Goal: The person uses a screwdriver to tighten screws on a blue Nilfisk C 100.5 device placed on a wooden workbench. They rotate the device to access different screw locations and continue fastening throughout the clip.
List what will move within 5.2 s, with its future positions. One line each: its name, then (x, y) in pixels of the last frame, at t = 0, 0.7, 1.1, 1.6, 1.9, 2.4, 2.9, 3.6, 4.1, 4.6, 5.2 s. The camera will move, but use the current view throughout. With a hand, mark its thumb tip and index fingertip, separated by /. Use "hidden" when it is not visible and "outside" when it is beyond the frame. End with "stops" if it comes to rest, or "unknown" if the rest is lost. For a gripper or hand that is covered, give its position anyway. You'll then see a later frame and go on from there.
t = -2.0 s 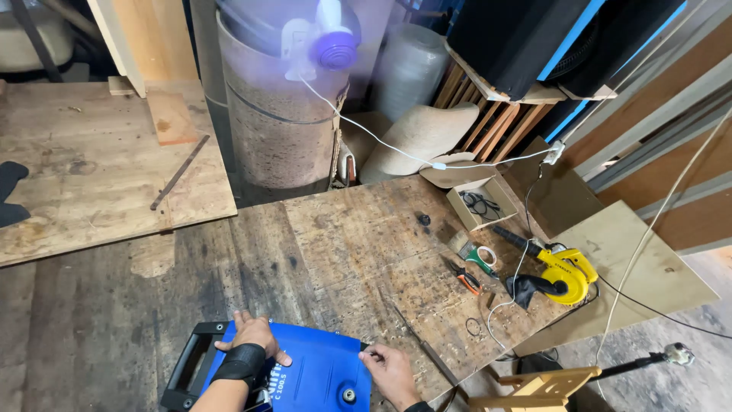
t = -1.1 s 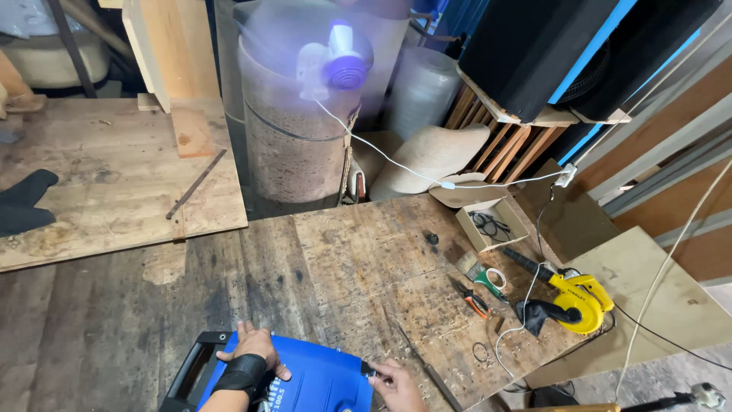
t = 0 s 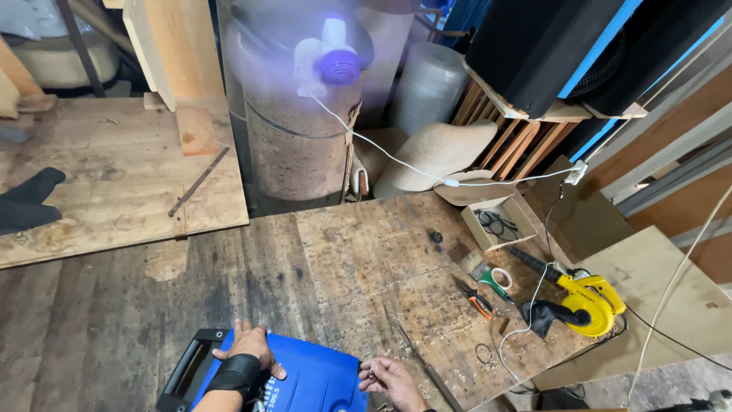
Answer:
blue Nilfisk pressure washer: (279, 383) (281, 386) (277, 372) (280, 383) (283, 373) (283, 377) (282, 381) (288, 370) (278, 380) (281, 372) (277, 365)

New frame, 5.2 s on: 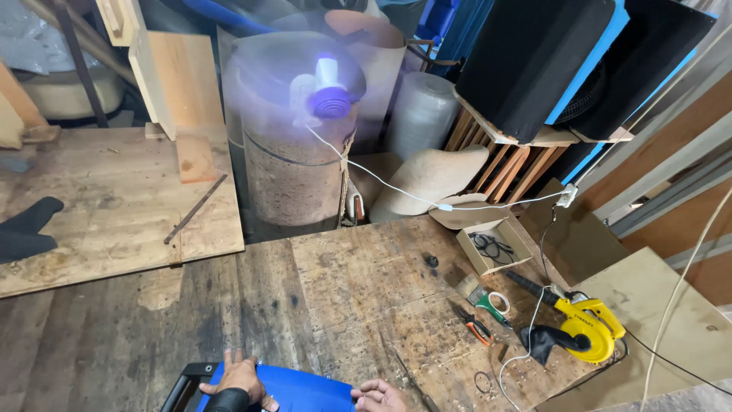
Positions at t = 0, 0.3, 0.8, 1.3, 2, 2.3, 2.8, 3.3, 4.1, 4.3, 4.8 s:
blue Nilfisk pressure washer: (268, 395) (268, 398) (269, 404) (269, 398) (271, 394) (269, 399) outside outside outside outside outside
small metal screwdriver key: (364, 395) (368, 398) (362, 396) (364, 388) (364, 390) (367, 391) (368, 393) (367, 385) (392, 379) (401, 386) hidden
right hand: (360, 400)/(360, 390) (371, 391)/(363, 384) (363, 383)/(359, 393) (371, 381)/(359, 378) (361, 392)/(362, 393) (358, 403)/(360, 398) (364, 392)/(363, 394) (375, 379)/(362, 373) (395, 361)/(382, 371) (403, 373)/(393, 383) (391, 384)/(382, 394)

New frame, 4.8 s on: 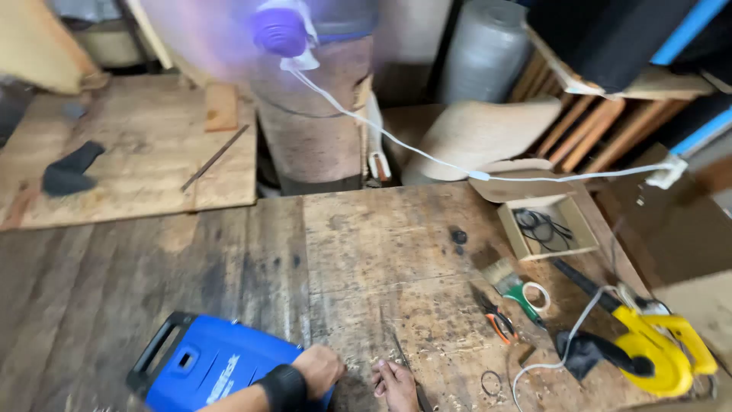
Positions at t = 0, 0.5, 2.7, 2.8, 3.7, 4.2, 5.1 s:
blue Nilfisk pressure washer: (229, 371) (257, 378) hidden hidden (268, 345) (266, 337) (267, 338)
small metal screwdriver key: hidden hidden hidden hidden (334, 349) (328, 366) (316, 368)
left hand: (334, 380)/(333, 376) (319, 332)/(313, 330) unknown
right hand: (383, 362)/(374, 368) (407, 361)/(401, 366) (357, 371)/(364, 370) (343, 373)/(349, 374) (334, 347)/(333, 348) (338, 352)/(332, 362) (315, 360)/(324, 365)

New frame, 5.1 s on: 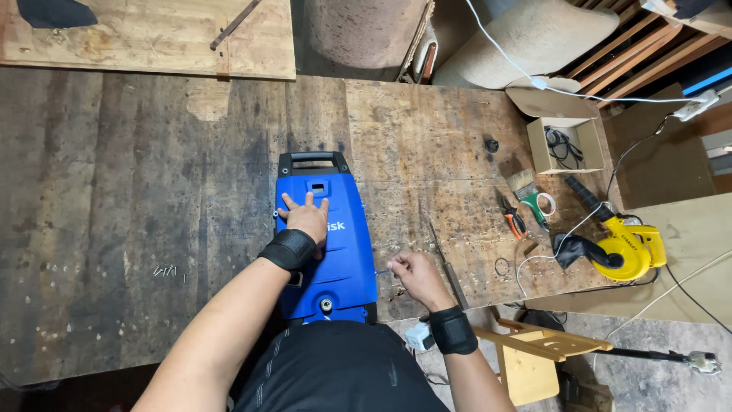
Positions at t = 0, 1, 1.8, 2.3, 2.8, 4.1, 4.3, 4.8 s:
small metal screwdriver key: (387, 270) (376, 281) (378, 277) (379, 276) (383, 283) (394, 284) (389, 281) (394, 277)
right hand: (388, 263)/(392, 268) (381, 271)/(394, 274) (379, 281)/(378, 281) (373, 272)/(389, 283) (384, 289)/(397, 292) (393, 278)/(400, 284) stops

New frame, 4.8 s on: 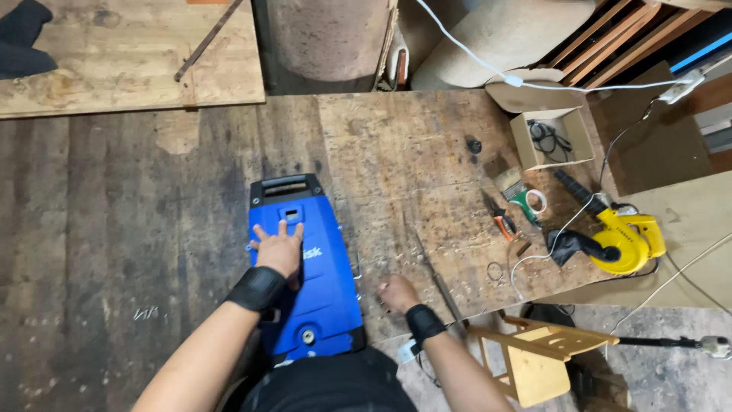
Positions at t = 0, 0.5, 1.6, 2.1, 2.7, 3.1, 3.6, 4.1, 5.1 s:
small metal screwdriver key: (380, 291) hidden (370, 293) (366, 290) (363, 291) (355, 306) (360, 299) stops
left hand: (290, 293)/(298, 229) (291, 269)/(301, 237) (293, 283)/(298, 220) (292, 282)/(296, 219) (292, 286)/(296, 221) (293, 258)/(297, 225) (291, 288)/(296, 227) (292, 295)/(297, 228) (291, 294)/(297, 228)
right hand: (378, 293)/(382, 296) (364, 282)/(368, 282) (379, 290)/(376, 284) (370, 288)/(371, 285) (379, 294)/(368, 287) (366, 307)/(361, 302) (360, 296)/(359, 301) (358, 292)/(358, 301) (350, 295)/(361, 295)

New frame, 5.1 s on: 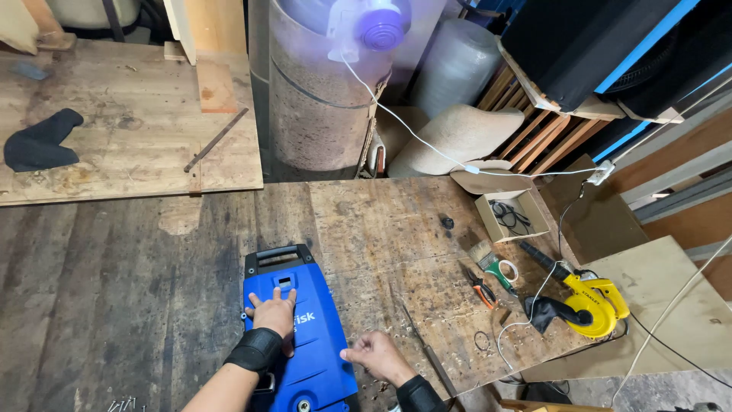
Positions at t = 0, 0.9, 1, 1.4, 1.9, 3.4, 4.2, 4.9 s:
right hand: (344, 353)/(356, 353) (354, 368)/(373, 369) (357, 362)/(369, 364) (363, 353)/(357, 355) (364, 339)/(354, 351) (344, 367)/(350, 367) (350, 365)/(348, 364) (350, 365)/(350, 361)

